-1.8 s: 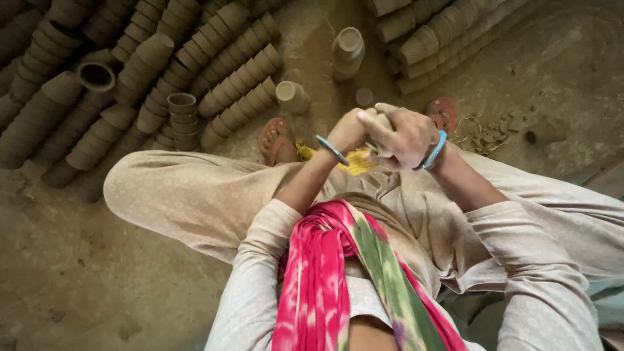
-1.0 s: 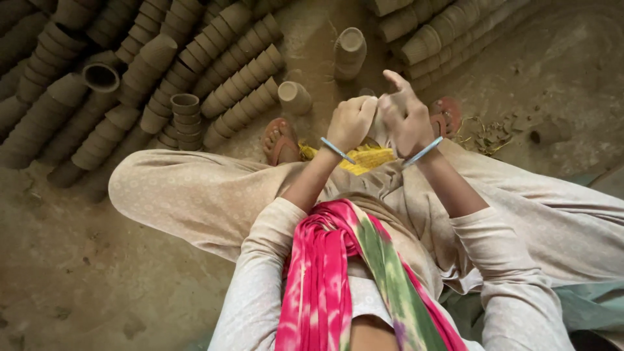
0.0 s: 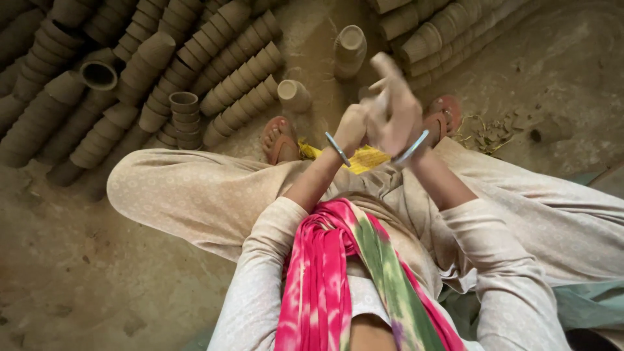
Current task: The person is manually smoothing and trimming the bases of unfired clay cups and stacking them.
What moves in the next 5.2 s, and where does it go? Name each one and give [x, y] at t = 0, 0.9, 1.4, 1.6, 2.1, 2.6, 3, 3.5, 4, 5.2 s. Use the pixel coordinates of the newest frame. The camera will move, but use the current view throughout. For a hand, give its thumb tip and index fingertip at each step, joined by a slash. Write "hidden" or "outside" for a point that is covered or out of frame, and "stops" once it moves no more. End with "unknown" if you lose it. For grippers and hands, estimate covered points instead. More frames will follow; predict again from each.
ribbed unfired clay cup: [376, 115] [374, 121] [377, 124] [381, 136] [374, 130] [382, 134] [378, 128] [382, 116] [384, 133] [383, 132]
piece of sandpaper: [383, 101] [408, 115] [395, 114] [394, 124] [395, 129] [396, 134] [397, 148] [430, 106] [406, 118] [406, 99]
left hand: [376, 109]/[380, 124] [365, 99]/[380, 104] [370, 103]/[372, 116] [377, 114]/[380, 118] [373, 111]/[378, 123] [374, 108]/[371, 116] [361, 100]/[377, 112] [363, 97]/[380, 92] [379, 106]/[390, 122] [375, 106]/[382, 118]
right hand: [371, 99]/[383, 63] [400, 96]/[422, 58] [379, 107]/[390, 75] [390, 95]/[364, 98] [356, 146]/[374, 104] [387, 98]/[375, 90] [392, 95]/[362, 107] [415, 110]/[446, 65] [389, 123]/[403, 79] [398, 87]/[395, 65]

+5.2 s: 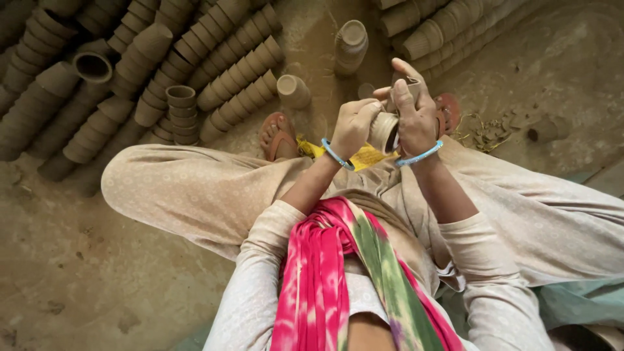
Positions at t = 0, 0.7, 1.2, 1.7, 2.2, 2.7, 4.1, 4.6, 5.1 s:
ribbed unfired clay cup: [383, 131] [376, 129] [378, 128] [383, 120] [382, 128] [377, 127] [369, 120] [382, 99] [379, 100]
piece of sandpaper: [407, 98] [395, 104] [393, 96] [405, 125] [400, 126] [394, 119] [406, 115] [423, 103] [431, 113]
left hand: [375, 104]/[382, 117] [369, 101]/[375, 114] [370, 103]/[381, 110] [364, 99]/[383, 95] [376, 101]/[383, 118] [366, 97]/[367, 114] [360, 91]/[374, 105] [367, 92]/[384, 72] [365, 87]/[386, 89]
right hand: [399, 85]/[397, 63] [379, 100]/[391, 65] [380, 85]/[376, 70] [427, 87]/[409, 79] [384, 124]/[401, 78] [380, 119]/[382, 88] [424, 81]/[404, 80] [426, 86]/[423, 71] [433, 98]/[436, 79]

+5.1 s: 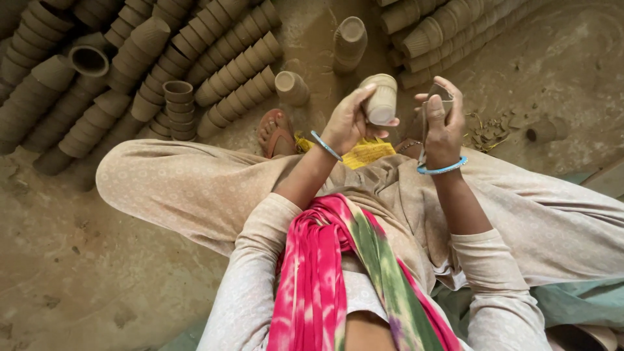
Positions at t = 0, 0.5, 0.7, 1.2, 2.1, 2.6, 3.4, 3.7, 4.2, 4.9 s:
ribbed unfired clay cup: [380, 98] [373, 107] [377, 120] [383, 140] [367, 89] [369, 89] [361, 86] stops
piece of sandpaper: [432, 112] [392, 128] [393, 131] [399, 150] [426, 137] [413, 143] [400, 134] [392, 132] [378, 125] [390, 125]
left hand: [366, 85]/[387, 87] [365, 82]/[387, 102] [377, 94]/[387, 120] [388, 117]/[394, 141] [371, 105]/[365, 73] [371, 101]/[370, 78] outside outside outside outside
right hand: [435, 97]/[438, 78] [367, 139]/[400, 91] [372, 135]/[387, 97] [384, 144]/[390, 124] [416, 121]/[423, 107] [403, 128]/[411, 112] [399, 114]/[397, 101] [393, 109]/[391, 97] [375, 116]/[373, 103] [390, 102]/[389, 87]

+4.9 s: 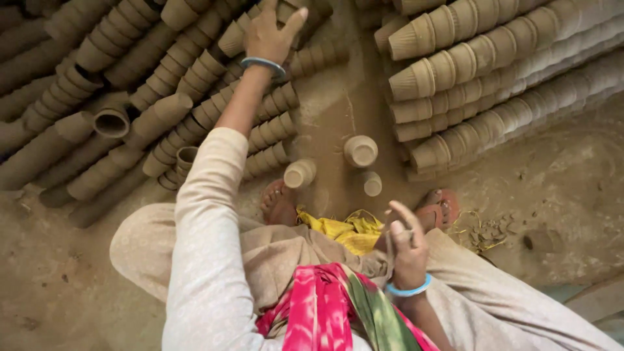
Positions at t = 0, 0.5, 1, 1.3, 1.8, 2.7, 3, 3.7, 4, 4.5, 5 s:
piece of sandpaper: [392, 244] [446, 252] [458, 271] [462, 266] [459, 264] [427, 242] [446, 250] [396, 275] [391, 261] [398, 243] [394, 245]
stack of nested clay cups: [263, 21] [399, 176] [390, 224] [391, 226] [390, 230] [419, 199] stops
ribbed unfired clay cup: hidden hidden hidden hidden hidden [429, 215] [433, 216] [390, 243] [390, 244] [394, 234] [388, 244]
left hand: [305, 19]/outside [398, 151]/[407, 153] [391, 203]/[399, 212] [391, 204]/[401, 216] [390, 207]/[403, 219] [410, 221]/[421, 188] [416, 221]/[428, 190] [401, 227]/[408, 222] [407, 217]/[408, 219] [398, 220]/[403, 220] [393, 209]/[393, 213]
right hand: [394, 224]/[395, 206] [498, 240]/[474, 213] [514, 261]/[492, 236] [512, 256]/[489, 231] [507, 253]/[485, 230] [452, 219]/[437, 209] [487, 227]/[466, 212] [362, 274]/[384, 237] [405, 239]/[419, 212] [368, 259]/[375, 231] [386, 242]/[414, 206]

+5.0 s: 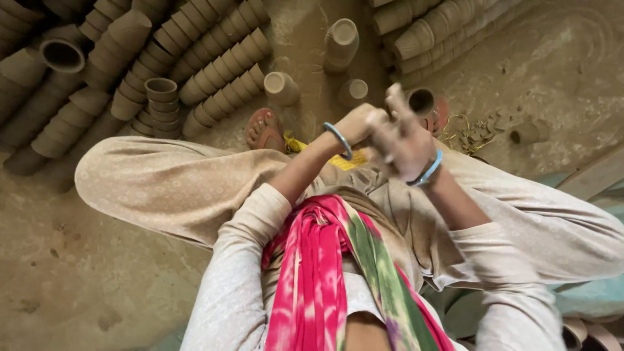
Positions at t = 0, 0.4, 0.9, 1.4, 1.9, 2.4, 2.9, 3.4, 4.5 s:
piece of sandpaper: [392, 146] [389, 154] [388, 149] [417, 141] [456, 142] [458, 146] [470, 144] hidden [396, 147]
ribbed unfired clay cup: [384, 139] [378, 146] [377, 136] [375, 129] [374, 91] [368, 89] [363, 87] stops
ribbed unfired clay cup: [420, 100] [420, 100] [420, 100] [420, 100] [420, 100] [420, 100] [430, 98] [388, 131] [384, 139]
left hand: [387, 116]/[387, 123] [384, 118]/[376, 124] [384, 119]/[384, 126] [369, 101]/[382, 116] [379, 101]/[384, 75] [381, 104]/[391, 78] [423, 114]/[423, 107] [396, 109]/[405, 120] [397, 115]/[400, 118]
right hand: [382, 133]/[408, 87] [401, 116]/[387, 102] [388, 122]/[392, 93] [441, 98]/[412, 95] [501, 106]/[478, 93] [503, 109]/[482, 95] [520, 117]/[500, 101] [399, 140]/[427, 94] [410, 115]/[409, 93]

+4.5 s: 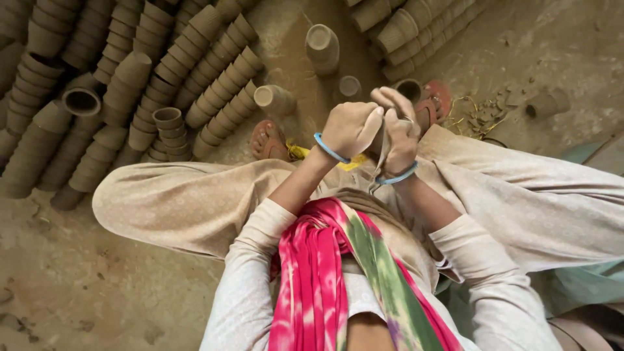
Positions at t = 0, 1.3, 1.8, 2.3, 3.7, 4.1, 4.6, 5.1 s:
piece of sandpaper: [383, 146] [423, 112] [403, 133] [402, 116] [404, 134] [404, 130] [433, 125] [433, 128]
ribbed unfired clay cup: [371, 139] [364, 120] [370, 130] [379, 132] [389, 119] [389, 127] [360, 90] [355, 86]
left hand: [379, 114]/[384, 115] [353, 104]/[366, 103] [355, 107]/[367, 109] [377, 105]/[397, 115] [377, 98]/[387, 122] [387, 115]/[390, 104] [364, 107]/[356, 72] [360, 100]/[354, 69]
right hand: [391, 111]/[388, 89] [418, 98]/[424, 59] [388, 125]/[395, 84] [388, 96]/[391, 59] [389, 127]/[396, 88] [403, 101]/[396, 91] [463, 87]/[451, 77] [459, 89]/[449, 80]

